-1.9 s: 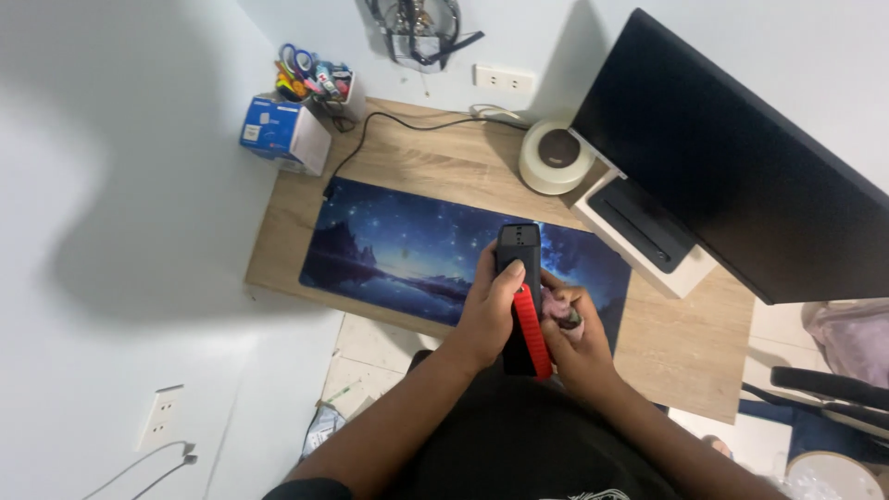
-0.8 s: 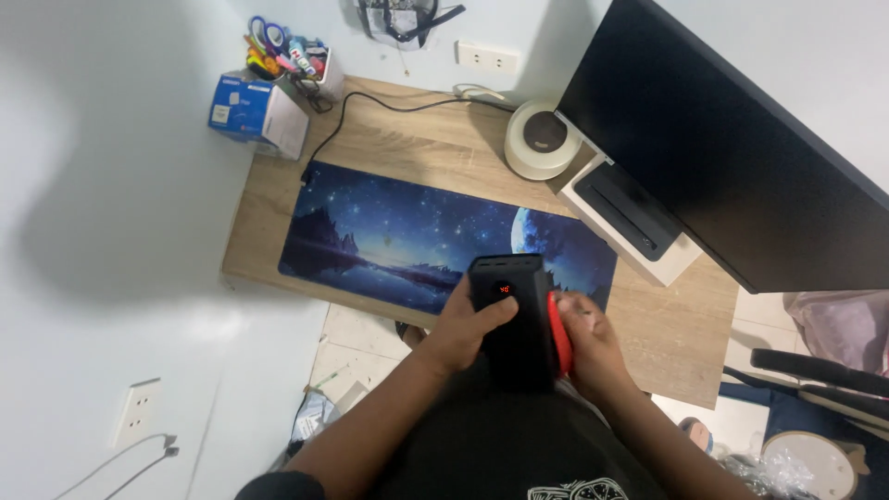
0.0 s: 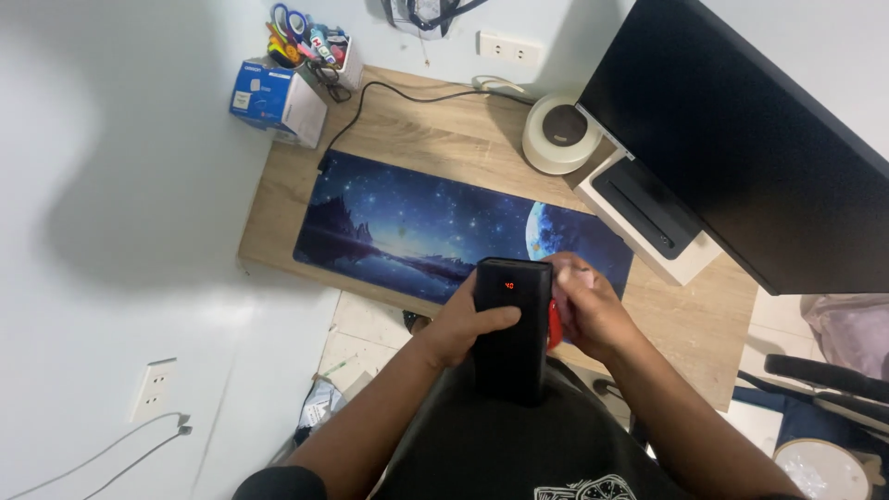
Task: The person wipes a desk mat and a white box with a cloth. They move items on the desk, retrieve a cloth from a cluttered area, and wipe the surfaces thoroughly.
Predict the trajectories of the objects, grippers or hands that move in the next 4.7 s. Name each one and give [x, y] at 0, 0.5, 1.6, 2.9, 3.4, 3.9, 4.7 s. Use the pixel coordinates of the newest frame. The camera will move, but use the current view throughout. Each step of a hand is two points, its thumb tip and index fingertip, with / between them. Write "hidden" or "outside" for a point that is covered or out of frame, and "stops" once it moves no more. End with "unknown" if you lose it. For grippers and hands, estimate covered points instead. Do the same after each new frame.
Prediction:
black power bank with red strap: [510, 331] [507, 325] [480, 264] [480, 311] [493, 316] [493, 314] [381, 311]
pink and green cloth: [572, 283] [572, 278] [512, 314] [552, 330] [556, 340] [559, 318] [440, 319]
left hand: [517, 319]/[508, 275] [475, 287]/[516, 257] [435, 237]/[495, 248] [447, 273]/[503, 265] [467, 264]/[524, 275] [481, 279]/[502, 275] [370, 281]/[385, 281]
right hand: [564, 268]/[545, 263] [574, 277]/[555, 258] [488, 361]/[461, 337] [514, 329]/[534, 284] [519, 337]/[545, 288] [534, 312]/[543, 272] [416, 312]/[424, 270]

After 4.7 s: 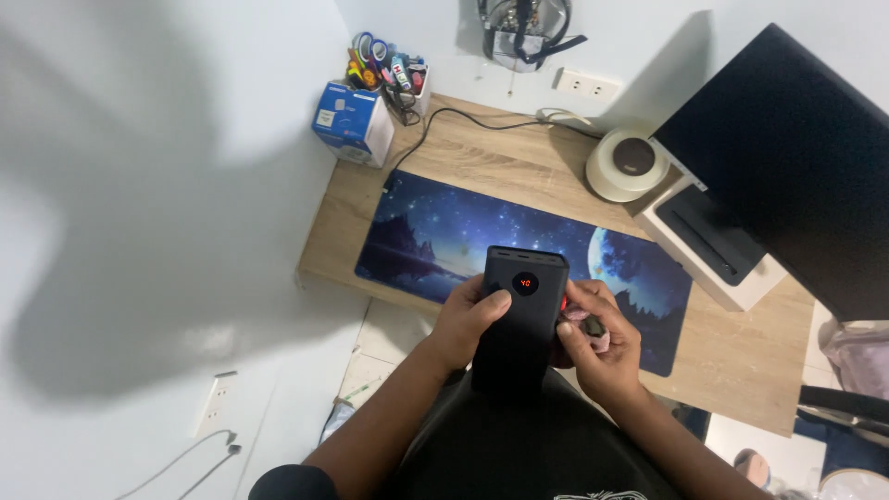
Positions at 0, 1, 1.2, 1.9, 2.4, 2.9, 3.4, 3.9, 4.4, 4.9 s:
black power bank with red strap: [520, 319] [452, 320] [453, 321] [428, 301] [420, 297] [423, 296] [421, 268] [436, 272] [431, 269] [429, 256]
pink and green cloth: [586, 328] [497, 299] [475, 298] [472, 311] [463, 304] [469, 305] [454, 265] [434, 312] [437, 282] [430, 274]
left hand: [511, 290]/[514, 292] [440, 296]/[460, 276] [443, 302]/[460, 280] [411, 268]/[451, 270] [405, 267]/[448, 262] [404, 265]/[441, 262] [401, 248]/[466, 252] [404, 247]/[471, 250] [430, 251]/[464, 234] [428, 250]/[476, 263]
right hand: [558, 321]/[567, 281] [493, 296]/[512, 266] [461, 295]/[474, 256] [460, 294]/[469, 257] [455, 287]/[464, 249] [490, 281]/[486, 252] [401, 339]/[408, 288] [438, 323]/[449, 284] [440, 268]/[432, 264] [428, 296]/[428, 292]

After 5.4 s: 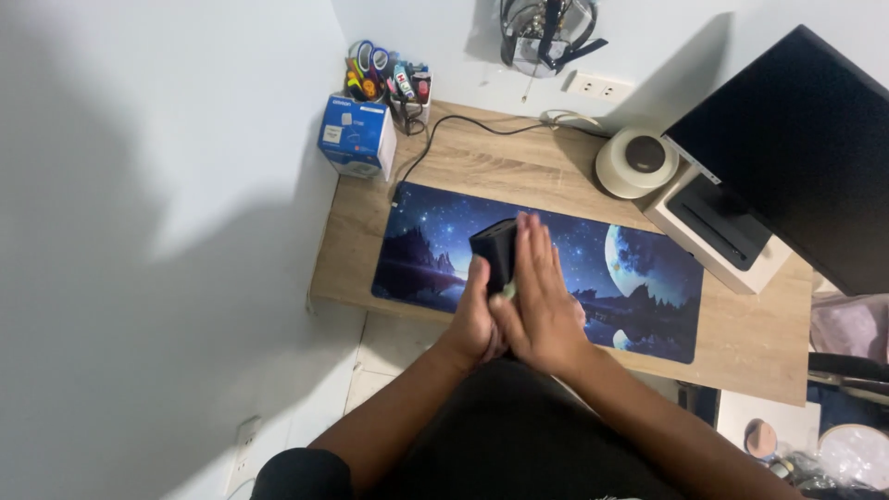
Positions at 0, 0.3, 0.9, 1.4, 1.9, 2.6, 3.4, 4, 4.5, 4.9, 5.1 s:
black power bank with red strap: [496, 264] [508, 261] [556, 306] [519, 283] [508, 262] [484, 241] [406, 236] [383, 255] [404, 250] [419, 253] [421, 257]
pink and green cloth: [511, 289] [527, 296] [556, 370] [553, 331] [537, 289] [538, 302] [481, 243] [453, 250] [453, 221] [470, 226] [468, 231]
left hand: [484, 248]/[523, 225] [508, 269]/[490, 226] [547, 348]/[523, 270] [514, 245]/[509, 250] [496, 227]/[492, 242] [461, 225]/[444, 220] [354, 223]/[367, 211] [342, 230]/[356, 220] [372, 247]/[378, 227] [394, 251]/[390, 227] [395, 239]/[394, 230]
right hand: [492, 299]/[518, 228] [514, 307]/[543, 242] [560, 359]/[554, 321] [573, 302]/[554, 278] [512, 288]/[547, 227] [520, 299]/[528, 303] [462, 231]/[455, 219] [445, 257]/[449, 255] [425, 240]/[442, 202] [439, 239]/[443, 212] [441, 238]/[443, 215]

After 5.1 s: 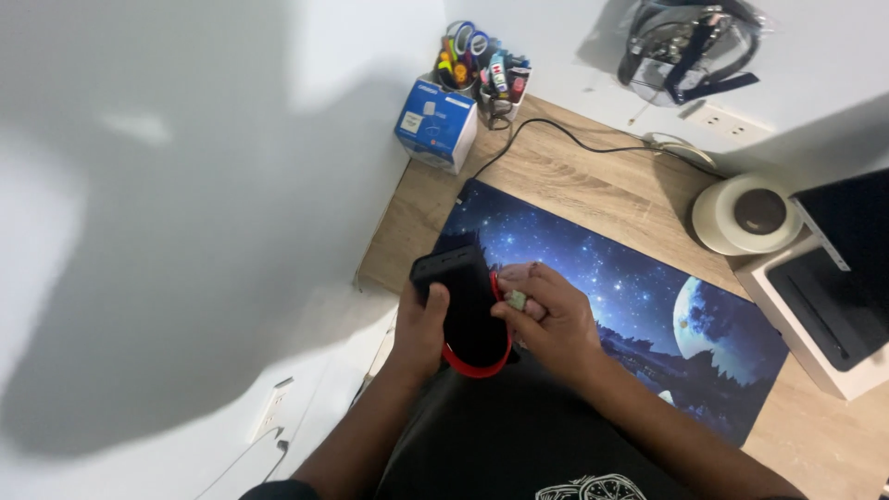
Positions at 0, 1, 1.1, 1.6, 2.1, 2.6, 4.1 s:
black power bank with red strap: [464, 307] [450, 304] [444, 302] [415, 274] [401, 211] [402, 191] [404, 191]
pink and green cloth: [520, 297] [485, 317] [481, 314] [436, 284] [406, 226] [400, 195] [420, 221]
left hand: [441, 283]/[444, 261] [438, 251]/[439, 261] [432, 259]/[436, 269] [431, 287]/[427, 263] [395, 245]/[395, 232] [397, 215]/[395, 208] [388, 189]/[397, 201]
right hand: [489, 298]/[497, 272] [453, 289]/[448, 262] [450, 290]/[449, 268] [396, 267]/[431, 256] [380, 197]/[429, 208] [380, 172]/[424, 183] [413, 210]/[419, 209]

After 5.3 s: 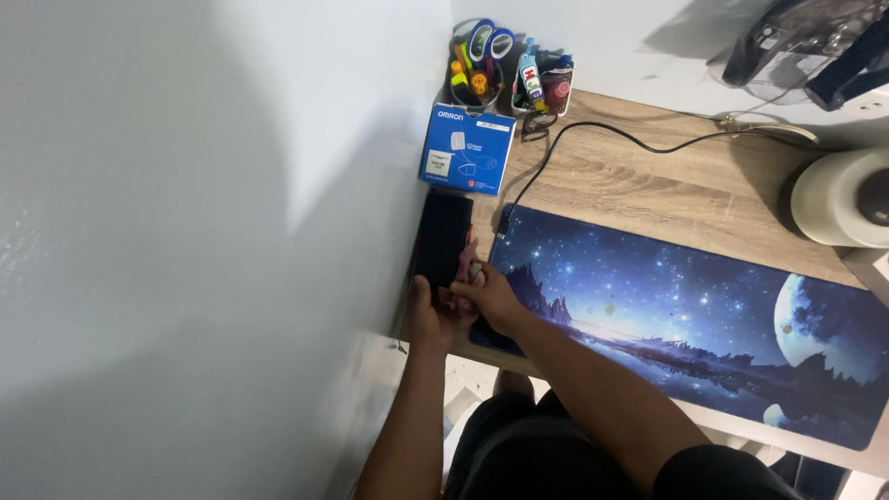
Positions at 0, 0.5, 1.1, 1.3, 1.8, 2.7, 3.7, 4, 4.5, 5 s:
pink and green cloth: [469, 271] [474, 281] [474, 279] [478, 279] [471, 267] [474, 267] [471, 271] [463, 271] [468, 270] [521, 306]
left hand: [418, 267]/[443, 276] [422, 276]/[439, 276] [424, 261]/[426, 271] [425, 272]/[422, 277] [414, 271]/[409, 270] [430, 296]/[412, 287] [433, 273]/[415, 274] [441, 273]/[409, 274] [439, 270]/[414, 268] [446, 301]/[438, 296]
right hand: [444, 288]/[457, 271] [460, 276]/[462, 272] [467, 270]/[469, 274] [469, 276]/[474, 278] [448, 280]/[471, 269] [452, 279]/[469, 278] [440, 284]/[460, 281] [440, 284]/[467, 244] [448, 277]/[466, 233] [510, 316]/[519, 291]

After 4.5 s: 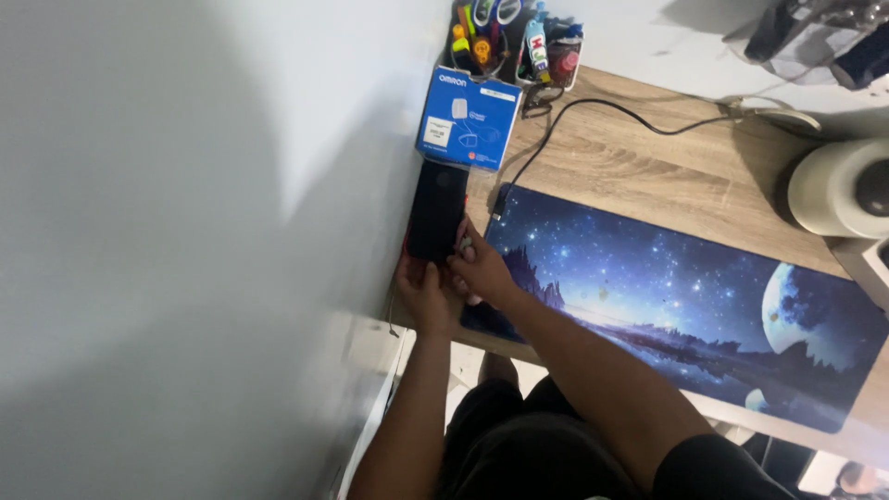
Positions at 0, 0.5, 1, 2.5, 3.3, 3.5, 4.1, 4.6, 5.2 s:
pink and green cloth: [465, 254] [519, 293] [633, 333] [844, 402] [596, 248] [522, 331] [673, 400] [681, 423] hidden
left hand: [436, 253]/[408, 250] [440, 285]/[432, 280] [486, 373]/[482, 369] outside outside outside outside outside outside
right hand: [445, 261]/[464, 216] [507, 302]/[516, 277] [640, 347]/[634, 319] [804, 420]/[820, 389] [574, 264]/[577, 229] [535, 340]/[517, 317] [662, 377]/[663, 370] [623, 464]/[610, 436] outside

